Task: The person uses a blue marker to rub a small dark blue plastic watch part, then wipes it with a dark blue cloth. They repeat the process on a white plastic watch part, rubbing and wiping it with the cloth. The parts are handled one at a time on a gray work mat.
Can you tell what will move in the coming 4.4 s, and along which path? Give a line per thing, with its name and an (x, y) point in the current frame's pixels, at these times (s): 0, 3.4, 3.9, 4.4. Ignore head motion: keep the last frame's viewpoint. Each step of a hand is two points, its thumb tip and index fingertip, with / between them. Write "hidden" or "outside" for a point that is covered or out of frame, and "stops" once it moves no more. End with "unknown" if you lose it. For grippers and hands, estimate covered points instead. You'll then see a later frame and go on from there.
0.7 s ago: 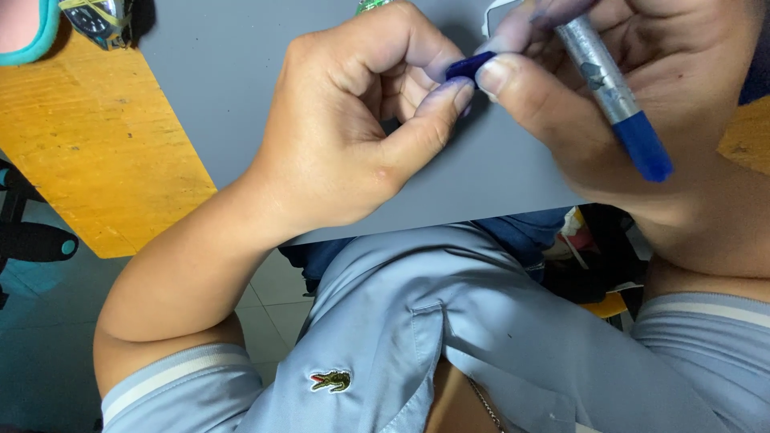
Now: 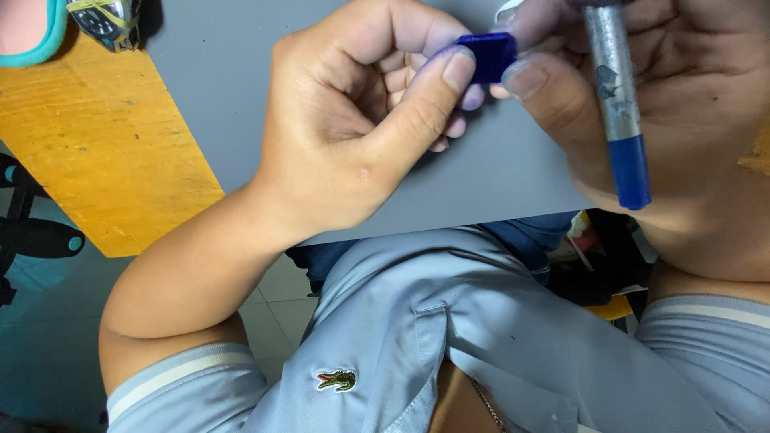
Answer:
small dark blue square watch part: (487, 57) (486, 58) (426, 31) (392, 90)
blue and silver marker: (617, 102) (645, 83) hidden hidden
left hand: (466, 60)/(463, 72) (473, 66)/(461, 87) (424, 12)/(391, 56) (384, 78)/(357, 99)
right hand: (516, 53)/(559, 21) (507, 39)/(535, 44) unknown

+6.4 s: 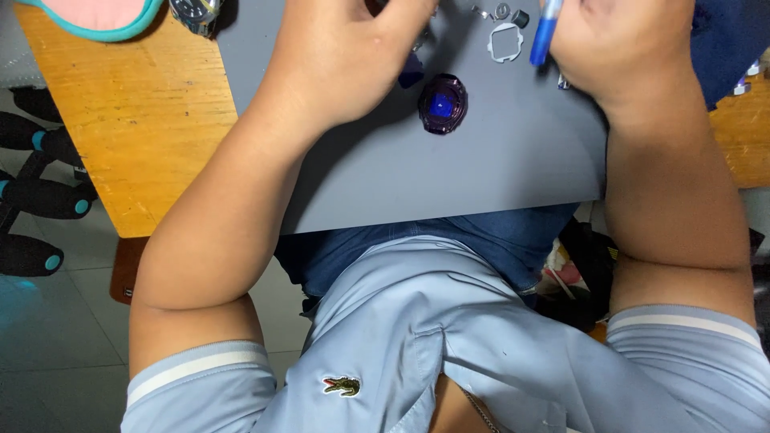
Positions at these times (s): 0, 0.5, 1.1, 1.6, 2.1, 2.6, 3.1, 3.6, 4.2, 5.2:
small dark blue square watch part: (411, 73) (411, 73) hidden hidden (402, 72) (402, 72) (438, 61) (490, 44) (488, 47) (469, 11)
blue and silver marker: hidden (725, 15) (660, 32) (611, 114) (584, 17) (543, 49) (579, 67) stops
translucent blue marker cap: hidden outside outside (484, 56) hidden hidden hidden hidden hidden outside
left hand: outside/(411, 21) outside outside (473, 33)/(449, 81) (399, 80)/(364, 62) (395, 85)/(366, 66) (406, 81)/(398, 56) (483, 58)/(471, 18) (489, 48)/(473, 52) (467, 52)/outside

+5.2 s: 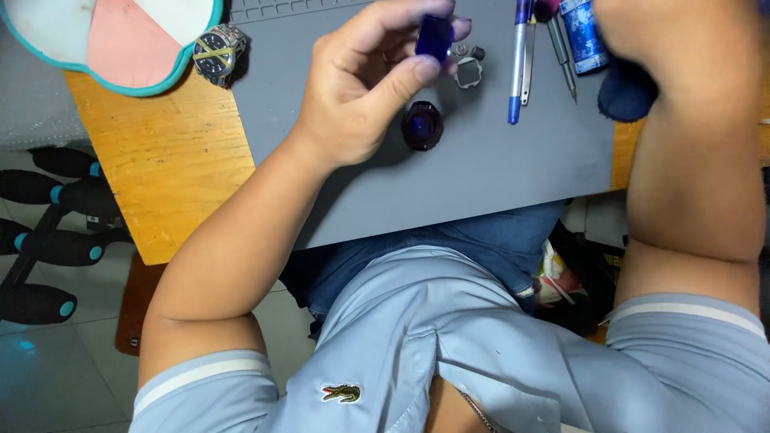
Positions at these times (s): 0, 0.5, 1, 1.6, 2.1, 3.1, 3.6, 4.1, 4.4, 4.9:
small dark blue square watch part: (434, 37) (410, 31) outside (420, 3) outside (421, 20) (426, 36) (449, 59) (460, 79) (473, 84)
pink-bristled brush with black handle: (546, 8) hidden hidden outside outside outside outside outside stops
left hand: (436, 66)/(443, 9) (413, 56)/(418, 15) outside (407, 5)/outside (415, 6)/(434, 1) (422, 36)/outside (435, 48)/(433, 11) (468, 76)/(464, 35) (472, 83)/(478, 44) (474, 86)/(462, 38)

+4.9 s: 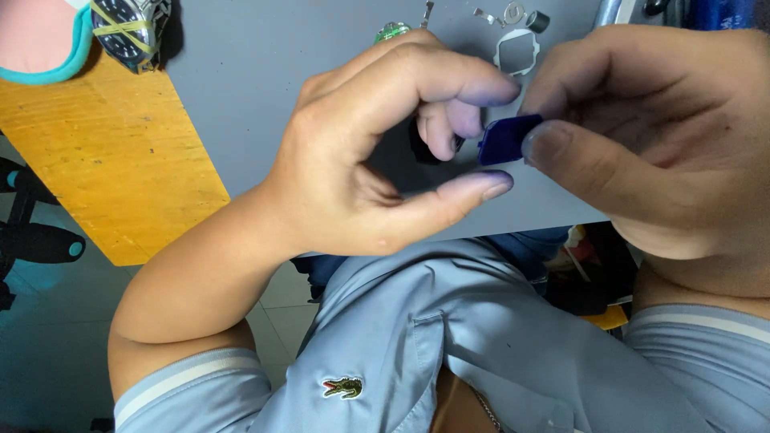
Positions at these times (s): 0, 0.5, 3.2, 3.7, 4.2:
small dark blue square watch part: (508, 140) (495, 143) hidden outside outside
white plastic watch frame: (516, 52) (516, 52) (515, 31) (497, 26) (480, 16)
left hand: (506, 177)/(498, 90) (488, 156)/(469, 149) (517, 72)/(531, 61) (499, 53)/(508, 17) (489, 76)/outside
right hand: (511, 141)/(499, 120) (523, 120)/(524, 111) unknown

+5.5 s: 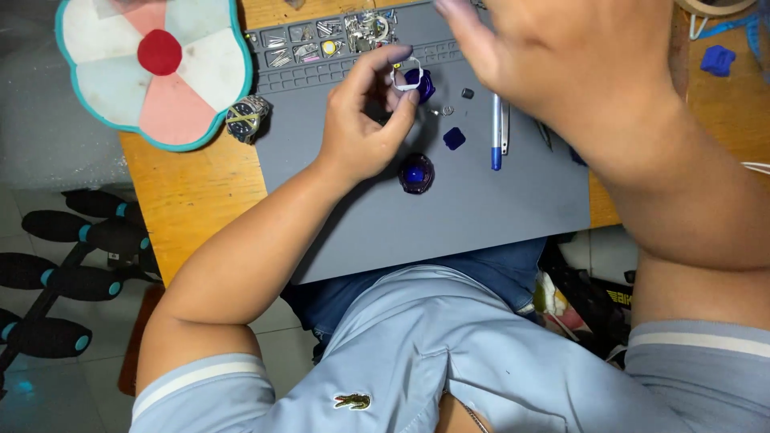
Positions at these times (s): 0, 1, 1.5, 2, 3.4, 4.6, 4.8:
white plastic watch frame: (407, 73) (394, 73) (417, 88) (470, 123) hidden (433, 106) (435, 110)
dark blue cloth: (603, 73) (603, 73) (605, 101) (506, 127) (445, 122) (441, 119) (447, 117)
left hand: (410, 94)/(405, 54) (403, 95)/(394, 53) (423, 105)/(417, 69) (464, 140)/(461, 100) (423, 133)/(440, 108) (429, 123)/(423, 112) (432, 125)/(430, 121)

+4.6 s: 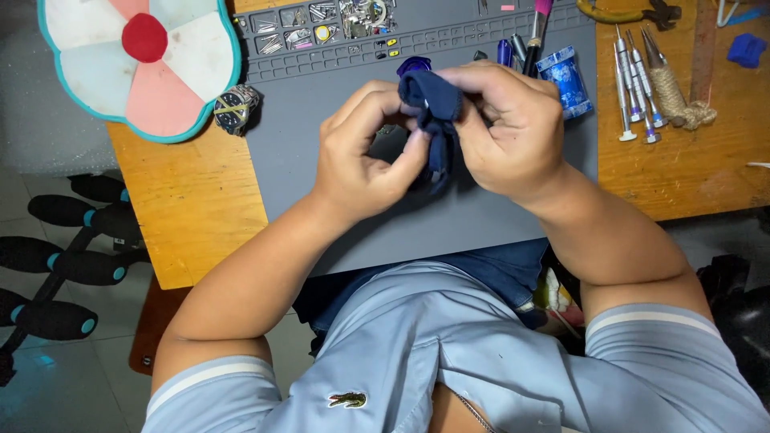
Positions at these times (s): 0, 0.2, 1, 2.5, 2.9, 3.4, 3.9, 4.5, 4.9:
dark blue cloth: (433, 120) (439, 118) (435, 139) (432, 142) (447, 143) (429, 130) (440, 140) (435, 130) (432, 139)
left hand: (421, 123)/(414, 112) (423, 126)/(422, 121) (404, 108)/(406, 123) (407, 119)/(404, 130) (426, 137)/(417, 136) (404, 120)/(402, 123) (404, 117)/(393, 133) (409, 115)/(408, 117) (405, 113)/(399, 124)
right hand: (448, 87)/(441, 81) (443, 86)/(440, 80) (434, 114)/(418, 104) (446, 109)/(451, 116) (455, 108)/(468, 122) (457, 118)/(450, 116) (442, 101)/(459, 124) (443, 96)/(439, 99) (442, 108)/(438, 108)

